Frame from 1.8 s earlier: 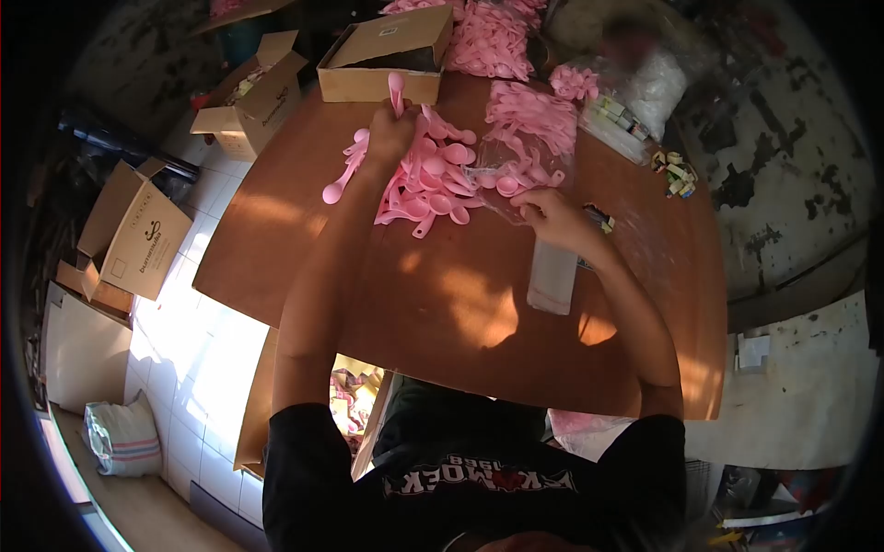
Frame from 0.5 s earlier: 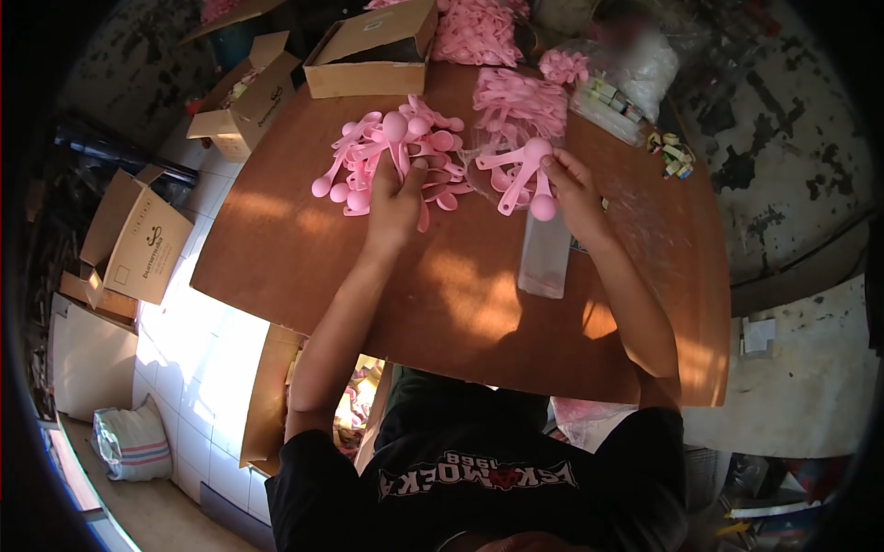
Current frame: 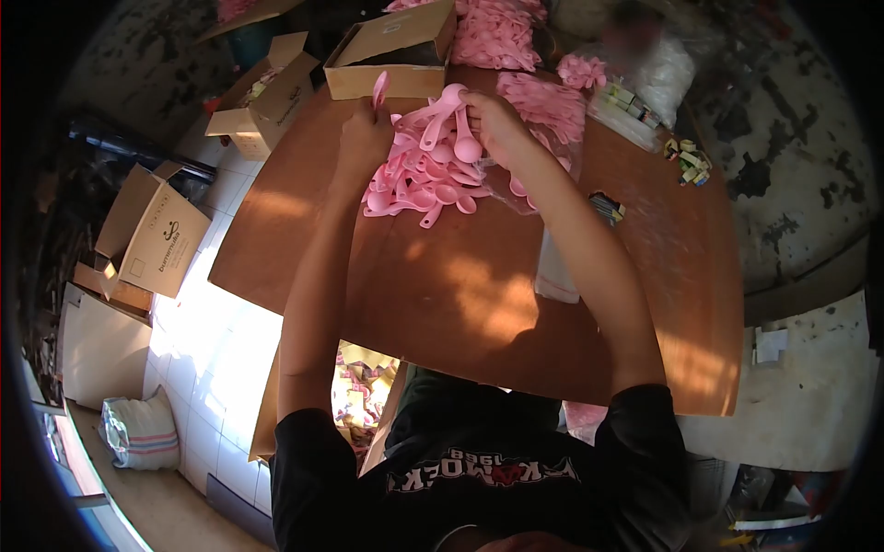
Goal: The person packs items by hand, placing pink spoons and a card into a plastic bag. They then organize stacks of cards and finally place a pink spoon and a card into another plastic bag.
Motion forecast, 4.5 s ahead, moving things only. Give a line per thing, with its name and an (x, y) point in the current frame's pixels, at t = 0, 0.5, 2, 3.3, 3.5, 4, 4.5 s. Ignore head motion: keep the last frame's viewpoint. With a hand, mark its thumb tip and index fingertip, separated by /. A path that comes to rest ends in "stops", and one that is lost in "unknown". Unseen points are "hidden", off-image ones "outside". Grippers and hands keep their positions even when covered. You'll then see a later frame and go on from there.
pink plastic spoon: (378, 97) (405, 109) hidden hidden hidden hidden hidden
bunch of pink spoons: hidden hidden (509, 167) (580, 252) (571, 244) (463, 188) (411, 103)
pink plastic spoon: hidden hidden hidden (495, 228) (473, 236) (363, 185) hidden
left hand: (384, 104)/(378, 107) (403, 121)/(396, 117) (508, 297)/(511, 263) (508, 217)/(528, 219) (481, 224)/(502, 225) (402, 189)/(401, 177) (406, 136)/(393, 118)
right hand: (460, 92)/(451, 96) (437, 108)/(435, 108) (525, 185)/(524, 181) (584, 275)/(575, 234) (583, 265)/(572, 222) (478, 204)/(456, 164) (427, 120)/(423, 107)

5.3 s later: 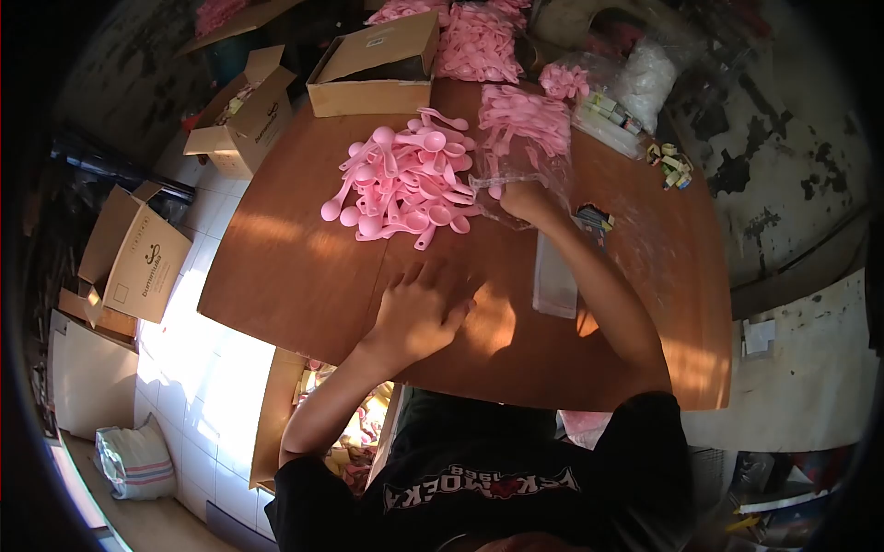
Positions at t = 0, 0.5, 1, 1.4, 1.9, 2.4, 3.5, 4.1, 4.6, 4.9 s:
left hand: (463, 303)/(462, 257) (472, 332)/(467, 285) (471, 332)/(460, 287) (472, 331)/(461, 290) (473, 331)/(462, 292) (471, 331)/(460, 292) (470, 333)/(458, 288) (470, 332)/(456, 290) (471, 333)/(458, 292) (473, 334)/(462, 294)
right hand: (501, 185)/(502, 168) (489, 170)/(500, 161) (498, 159)/(515, 147) (487, 160)/(507, 148) (501, 169)/(516, 154) (495, 214)/(502, 213) (508, 225)/(500, 216) (516, 134)/(554, 102) (525, 152)/(538, 135) (517, 172)/(528, 157)

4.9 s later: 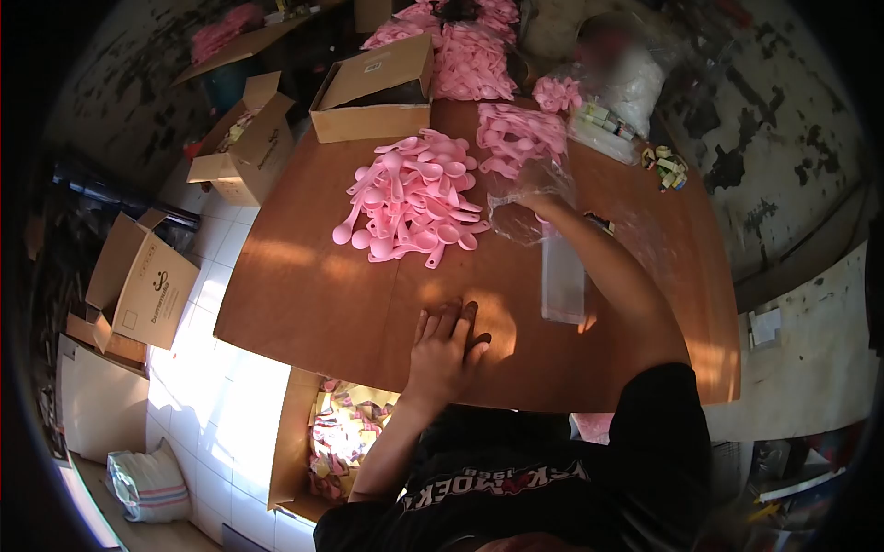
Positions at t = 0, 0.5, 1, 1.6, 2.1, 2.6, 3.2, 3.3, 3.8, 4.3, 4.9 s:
bunch of pink spoons: hidden (519, 230) (532, 217) (550, 275) (562, 292) (501, 280) (424, 114) (420, 128) hidden hidden hidden
pink plastic spoon: hidden hidden hidden hidden (518, 239) (518, 239) (518, 239) (518, 239) (516, 257) (520, 256) (471, 343)
left hand: (487, 345)/(473, 307) (485, 342)/(474, 307) (491, 340)/(480, 302) (544, 282)/(550, 269) (553, 297)/(554, 281) (483, 275)/(493, 261) (387, 127)/(373, 116) (393, 134)/(378, 123) (411, 151)/(396, 136) (486, 285)/(476, 251) (439, 310)/(461, 303)
right hand: (518, 187)/(527, 172) (512, 190)/(516, 185) (543, 225)/(531, 203) (565, 295)/(551, 279) (570, 305)/(559, 285) (511, 290)/(499, 273) (439, 123)/(442, 113) (442, 137)/(444, 129) (496, 236)/(499, 233) (514, 246)/(518, 229) (511, 213)/(520, 193)

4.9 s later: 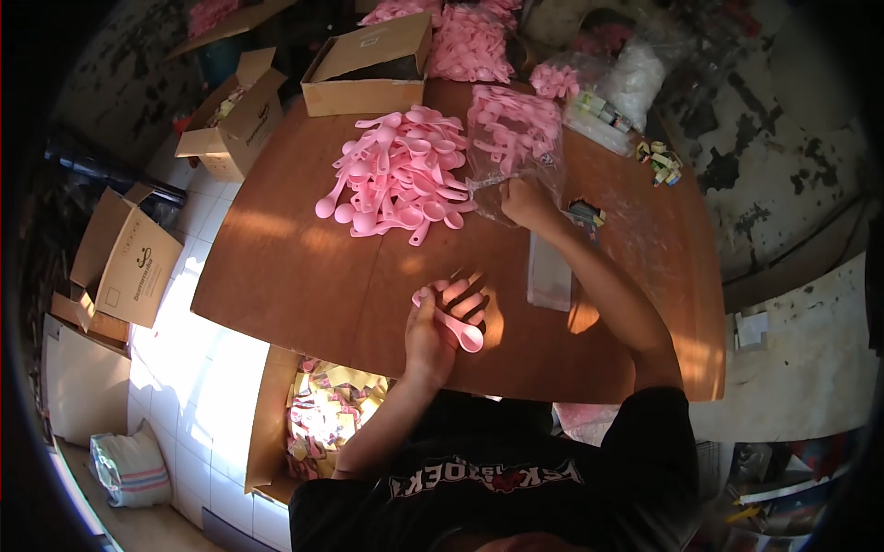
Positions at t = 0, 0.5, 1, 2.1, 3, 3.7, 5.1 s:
pink plastic spoon: (453, 324) (452, 328) (447, 339) (494, 283) (449, 266) (373, 99) hidden
bunch of pink spoons: hidden hidden (509, 194) (528, 247) (502, 256) (405, 106) hidden
left hand: (422, 288)/(445, 282) (423, 293)/(447, 285) (420, 294)/(442, 288) (494, 216)/(511, 234) (437, 226)/(454, 219) (377, 94)/(377, 99) (436, 324)/(423, 272)
right hand: (501, 194)/(511, 175) (487, 155)/(506, 135) (492, 164)/(498, 155) (530, 221)/(516, 226) (485, 217)/(467, 216) (400, 105)/(398, 93) (476, 148)/(485, 141)

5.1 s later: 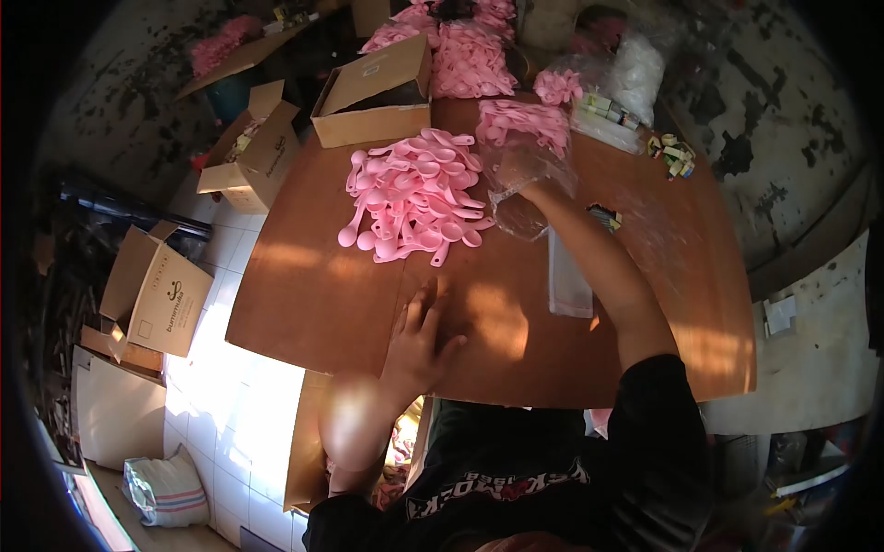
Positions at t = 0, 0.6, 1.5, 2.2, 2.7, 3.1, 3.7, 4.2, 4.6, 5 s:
bunch of pink spoons: hidden hidden (496, 202) (499, 283) (447, 302) (450, 306) (374, 262) (390, 139) hidden hidden
pair of pink spoons: hidden hidden hidden hidden hidden hidden (494, 241) (421, 135) hidden hidden
left hand: (460, 341)/(443, 292) (457, 337)/(443, 291) (457, 338)/(446, 300) (495, 286)/(506, 267) (438, 292)/(455, 276) (451, 296)/(460, 281) (394, 268)/(394, 262) (391, 150)/(376, 143) (401, 159)/(377, 142) (475, 314)/(472, 270)
right hand: (489, 163)/(497, 155) (523, 140)/(540, 120) (529, 221)/(521, 190) (520, 304)/(500, 264) (523, 221)/(516, 206) (516, 184)/(514, 180) (525, 272)/(496, 247) (429, 150)/(417, 135) (520, 229)/(520, 224) (515, 160)/(530, 130)

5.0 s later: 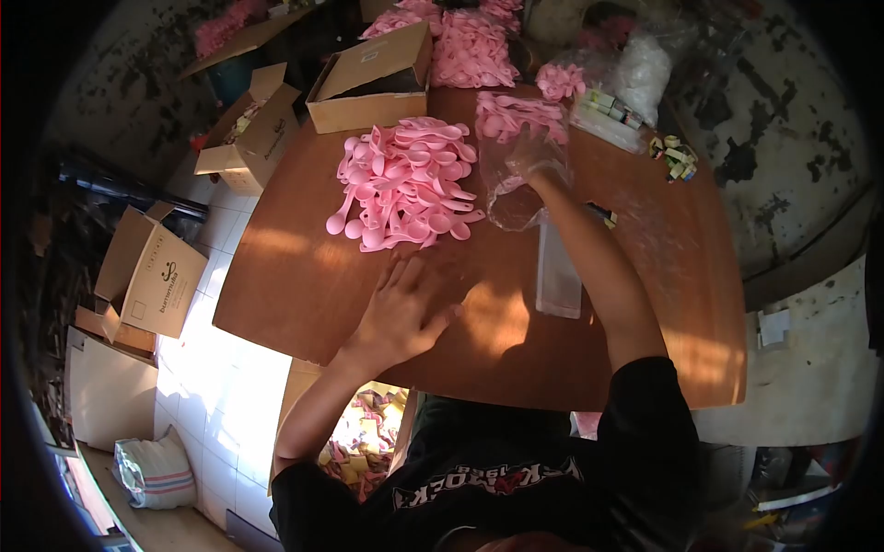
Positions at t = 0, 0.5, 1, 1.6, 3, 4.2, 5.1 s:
clear plastic bag of pink spoons: (524, 146) (520, 145) (514, 155) stops
bunch of pink spoons: hidden hidden (497, 219) (500, 216) (505, 260) (481, 227) (425, 136)
left hand: (456, 310)/(454, 265) (450, 354)/(442, 315) (447, 355)/(441, 316) (448, 354)/(440, 317) (479, 299)/(464, 266) (337, 221)/(352, 224) (399, 147)/(386, 126)
right hand: (510, 153)/(527, 123) (511, 155)/(523, 141) (504, 211)/(500, 196) (518, 222)/(496, 196) (495, 264)/(484, 249) (463, 209)/(451, 199) (424, 121)/(427, 116)

